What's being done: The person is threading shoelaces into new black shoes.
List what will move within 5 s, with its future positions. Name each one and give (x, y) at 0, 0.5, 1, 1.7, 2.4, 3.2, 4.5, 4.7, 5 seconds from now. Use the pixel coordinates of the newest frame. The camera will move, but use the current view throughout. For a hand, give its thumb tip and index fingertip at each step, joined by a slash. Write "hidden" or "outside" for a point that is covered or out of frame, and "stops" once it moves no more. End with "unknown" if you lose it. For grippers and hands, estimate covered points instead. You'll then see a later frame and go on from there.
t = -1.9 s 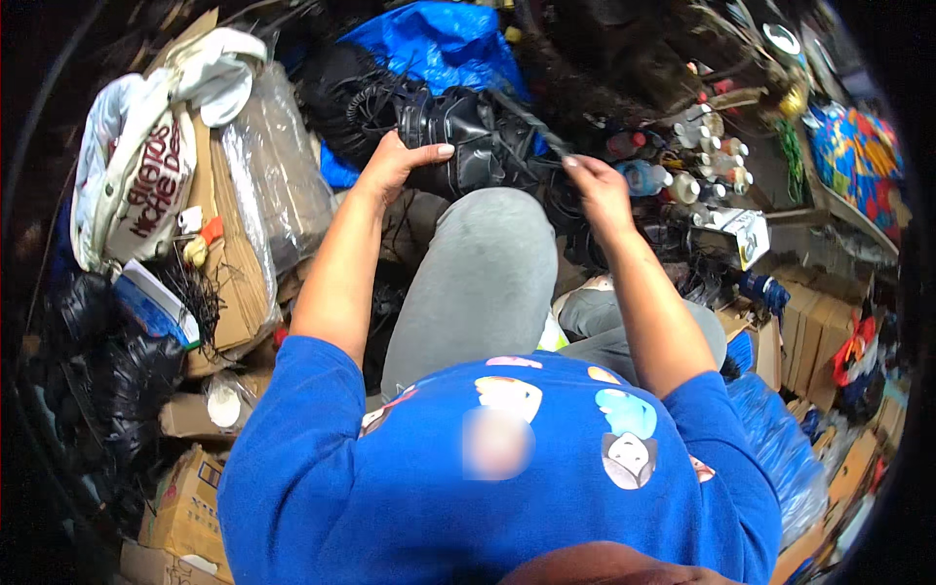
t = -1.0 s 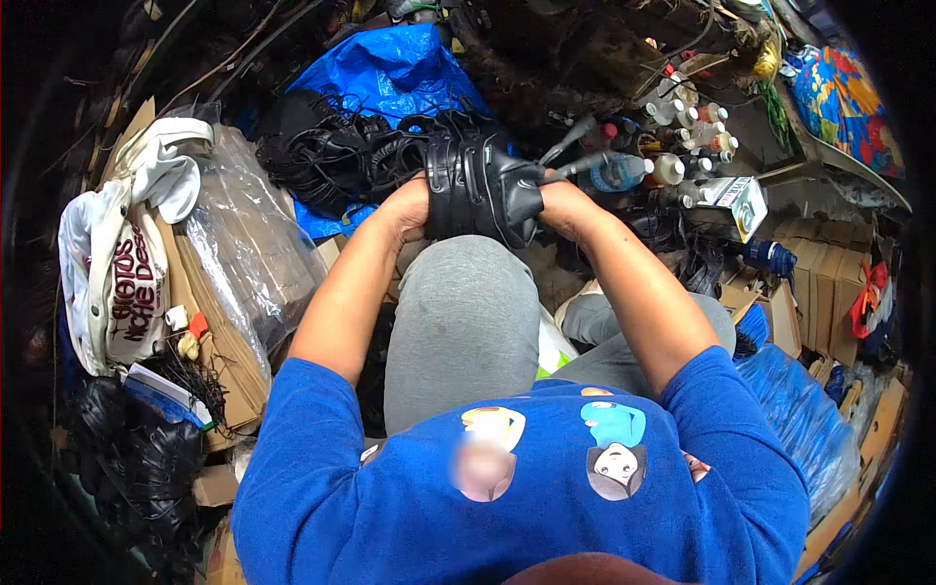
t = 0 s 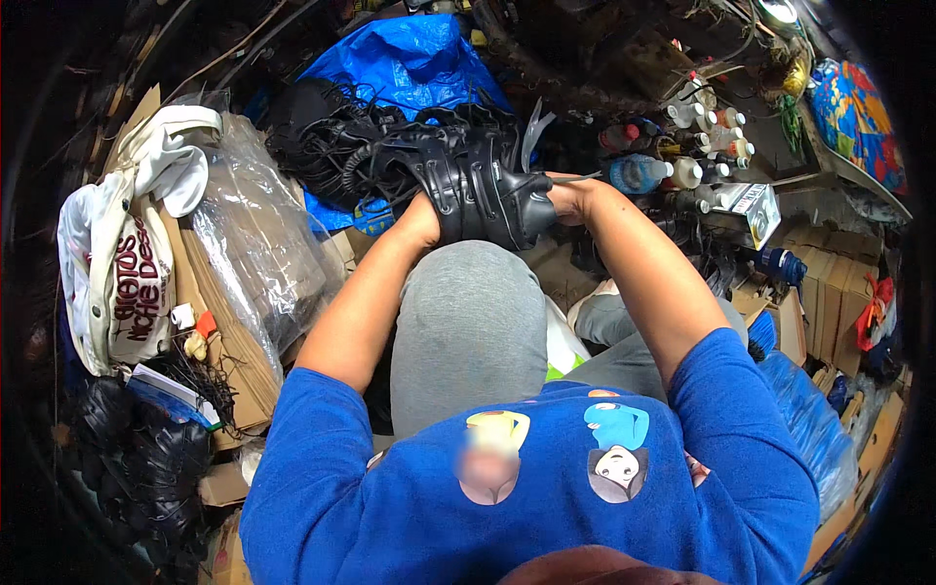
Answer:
stack of black shoe uppers: (471, 183) (457, 186) (453, 182) (452, 183) (463, 198) (457, 196) (439, 196) (446, 191) (464, 198)
long black strap: (535, 143) (545, 153) (531, 175) (610, 221) (424, 260) (476, 187) (449, 167) (484, 173) (468, 170)
left hand: (486, 208)/(491, 192) (472, 208)/(473, 184) (423, 217)/(416, 208) (380, 303)/(360, 294) (437, 279)/(438, 293) (486, 218)/(454, 233) (461, 187)/(459, 204) (489, 202)/(472, 215) (485, 200)/(471, 224)
right hand: (508, 220)/(495, 213) (488, 202)/(480, 196) (549, 173)/(538, 164) (675, 233)/(683, 236) (678, 264)/(678, 260) (676, 270)/(679, 265) (506, 200)/(517, 155) (496, 207)/(510, 162) (552, 195)/(581, 194)

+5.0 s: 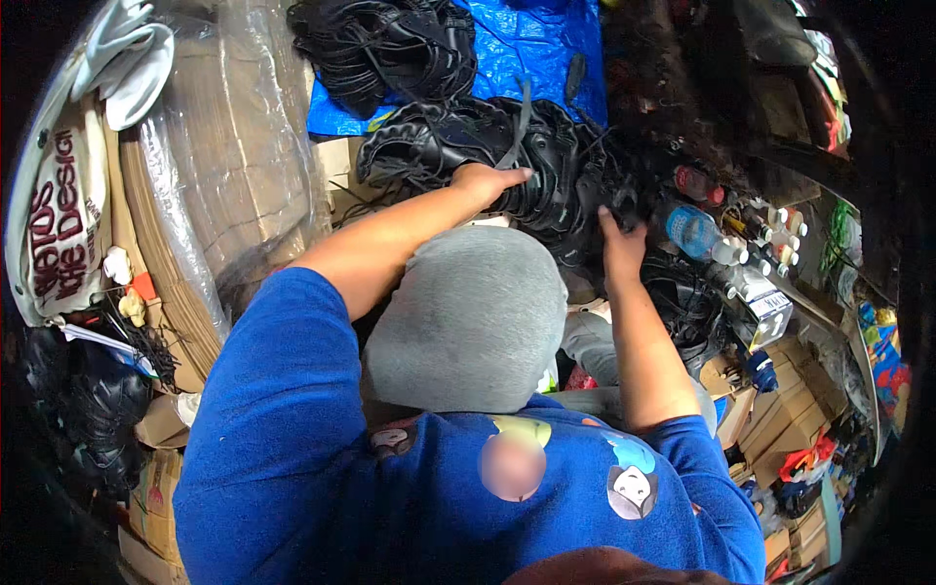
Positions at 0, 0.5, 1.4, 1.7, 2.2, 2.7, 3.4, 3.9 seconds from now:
stack of black shoe uppers: (505, 158) (486, 166) (514, 102) (545, 91) stops
long black strap: (522, 129) (452, 149) (637, 235) (651, 253) (658, 270) hidden hidden hidden
left hand: (529, 173)/(499, 188) (485, 201)/(476, 223) (522, 147)/(521, 161) (506, 162)/(485, 159) (548, 248)/(523, 213) (531, 274)/(533, 267) (546, 243)/(544, 231) (587, 294)/(617, 273)
right hand: (601, 204)/(627, 211) (559, 192)/(569, 171) (644, 308)/(641, 309) (653, 298)/(653, 297) (658, 296)/(659, 288) (699, 406)/(709, 390) (540, 520)/(538, 521) (525, 486)/(550, 499)

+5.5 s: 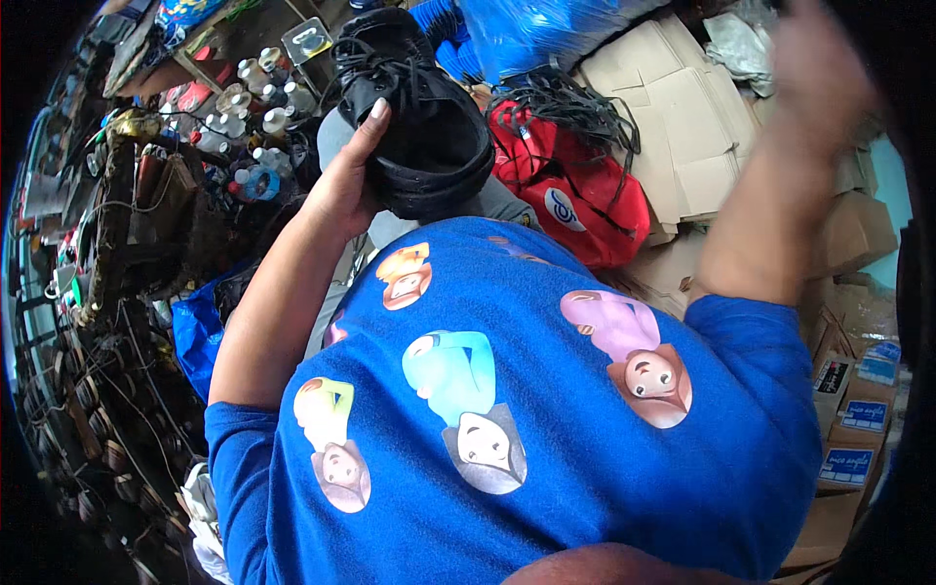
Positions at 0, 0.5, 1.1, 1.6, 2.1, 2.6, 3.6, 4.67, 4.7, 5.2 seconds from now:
stack of black shoe uppers: (414, 124) (392, 97) (373, 97) (373, 100) (366, 96) (385, 86) (376, 103) (419, 120) (417, 120) (423, 179)
bunch of black laced shoe uppers: hidden hidden hidden hidden hidden (639, 190) (561, 164) (571, 24) (570, 18) (393, 65)
red printed bag: (567, 183) (567, 183) (539, 193) (548, 189) (539, 190) (554, 180) stops
left hand: (382, 102)/(421, 116) (367, 118)/(330, 69) (421, 185)/(391, 158) (416, 174)/(388, 144) (412, 180)/(385, 142) (430, 167)/(405, 143) (408, 192)/(404, 153) (394, 165)/(432, 129) (395, 163)/(433, 128) (393, 193)/(386, 147)

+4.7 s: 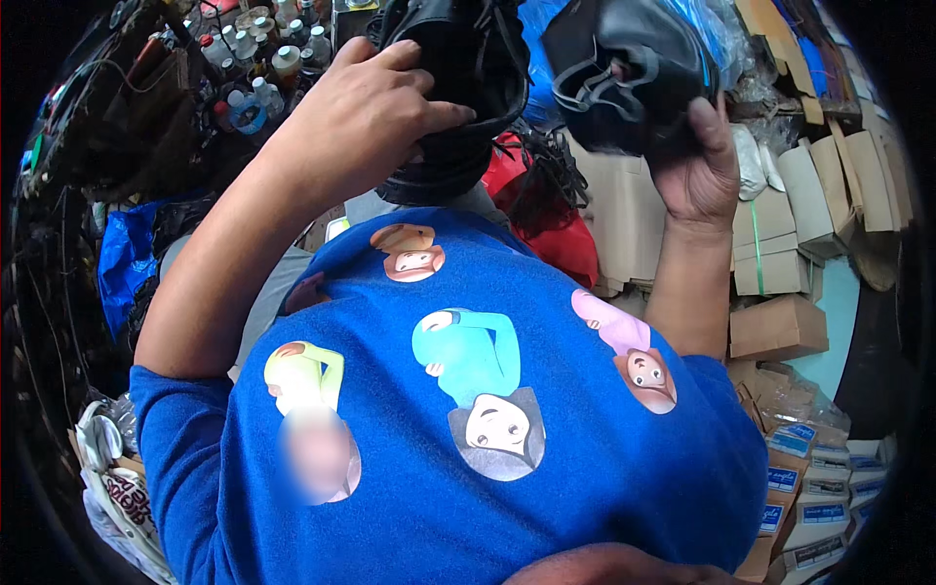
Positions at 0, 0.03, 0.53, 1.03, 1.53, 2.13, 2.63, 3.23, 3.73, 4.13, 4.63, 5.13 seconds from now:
stack of black shoe uppers: (453, 95) (451, 95) (429, 151) (411, 181) (434, 97) (413, 89) (417, 85) (430, 94) (476, 88) (470, 115) (477, 127) (478, 97)
bunch of black laced shoe uppers: (629, 73) (635, 68) (455, 37) hidden hidden hidden hidden hidden hidden hidden hidden hidden
bunch of black laced shoe uppers: hidden hidden hidden hidden hidden hidden hidden hidden (646, 200) (530, 211) (537, 209) (619, 122)
red printed bag: (541, 212) (541, 212) (541, 212) (541, 212) (541, 212) (492, 244) (489, 242) (498, 241) (595, 203) (592, 221) stops
tangle of black laces: (553, 164) (553, 164) (553, 164) (553, 165) (553, 166) (551, 143) stops
left hand: (413, 126)/(461, 108) (414, 124)/(463, 107) (394, 154)/(409, 107) (515, 76)/(480, 34) (455, 98)/(434, 25) (405, 127)/(381, 30) (404, 123)/(402, 25) (430, 121)/(432, 28) (456, 105)/(489, 55) (451, 112)/(481, 56) (468, 113)/(497, 54) (461, 94)/(486, 66)
right hand: (703, 102)/(673, 50) (690, 99)/(679, 42) (438, 112)/(455, 72) (393, 116)/(371, 98) (587, 154)/(580, 145) (524, 249)/(531, 247) (514, 269)/(523, 264) (523, 250)/(530, 238) (677, 212)/(669, 175) (546, 248)/(538, 237) (564, 216)/(548, 210) (617, 193)/(635, 154)

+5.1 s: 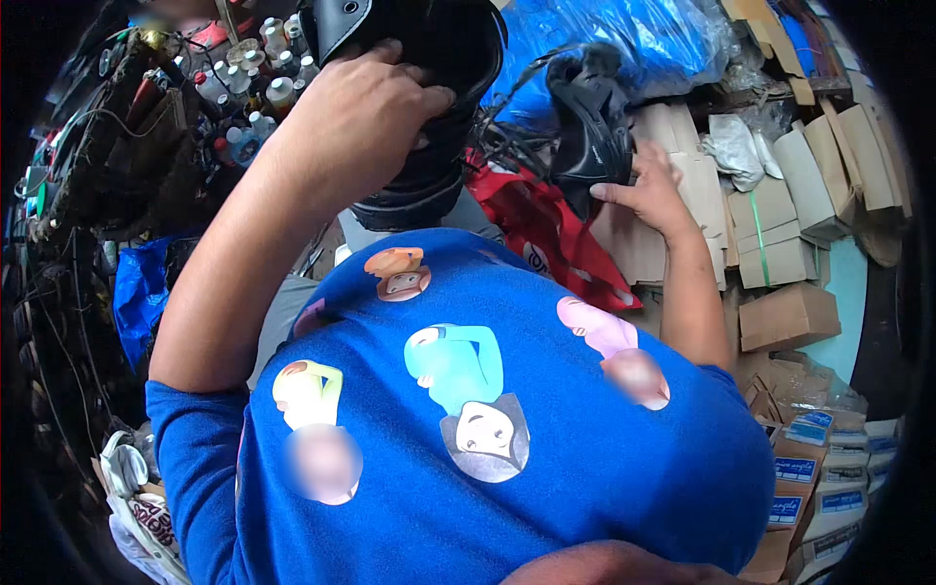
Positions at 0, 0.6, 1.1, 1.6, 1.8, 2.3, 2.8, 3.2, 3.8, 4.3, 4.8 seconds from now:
stack of black shoe uppers: (431, 124) (439, 129) (431, 160) (397, 68) (338, 25) (386, 163) (378, 161) (376, 152) (178, 247) (178, 304) (161, 331)
bunch of black laced shoe uppers: (591, 124) (681, 56) outside outside outside (323, 24) (302, 38) (295, 63) (133, 291) (108, 415) (170, 417)
left hand: (416, 125)/(436, 94) (431, 136)/(458, 102) (427, 119)/(434, 104) (447, 232)/(462, 184) (503, 104)/(476, 75) (441, 111)/(352, 119) (397, 128)/(339, 104) (389, 139)/(362, 124) (143, 269)/(121, 274) (153, 303)/(148, 319) (172, 324)/(173, 319)
right hand: (596, 197)/(611, 155) (648, 97)/(680, 43) (468, 81)/(477, 40) (422, 98)/(464, 97) (373, 115)/(372, 86) (482, 185)/(466, 168) (453, 121)/(427, 150) (433, 98)/(387, 126) (140, 205)/(131, 186) (157, 269)/(179, 250) (161, 290)/(159, 271)

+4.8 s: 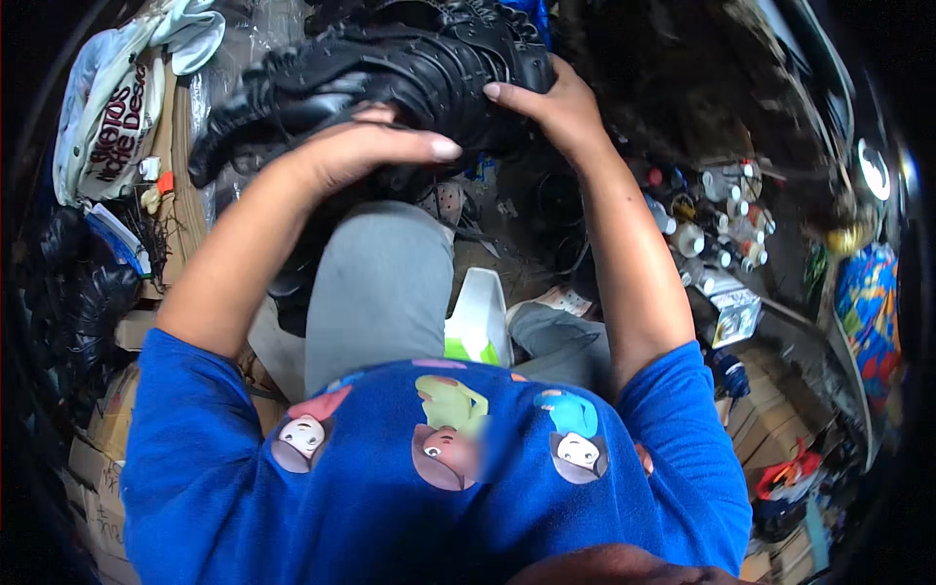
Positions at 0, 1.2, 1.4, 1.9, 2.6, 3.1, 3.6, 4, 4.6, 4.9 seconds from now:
stack of black shoe uppers: (424, 88) (445, 83) (540, 31) (536, 52) (432, 135) (422, 147) (399, 140) (428, 153) stops
bunch of black laced shoe uppers: (285, 99) (326, 153) (310, 290) (250, 330) (227, 305) stops
long black strap: hidden hidden hidden hidden hidden (490, 217) (485, 195) (492, 204) (486, 206) (481, 205)
left hand: (431, 150)/(442, 114) (292, 167)/(308, 135) (182, 287)/(203, 257) (301, 360)/(294, 345) (317, 270)/(320, 249) (422, 157)/(416, 141) (415, 176)/(412, 155) (399, 159)/(427, 152) (442, 156)/(453, 147) (452, 165)/(461, 152)
right hand: (492, 92)/(522, 66) (548, 39)/(566, 15) (584, 38)/(579, 40) (585, 68)/(574, 53) (443, 108)/(465, 73) (483, 108)/(477, 90) (491, 204)/(497, 205) (490, 162)/(492, 163) (499, 159)/(482, 143) (487, 156)/(475, 133)

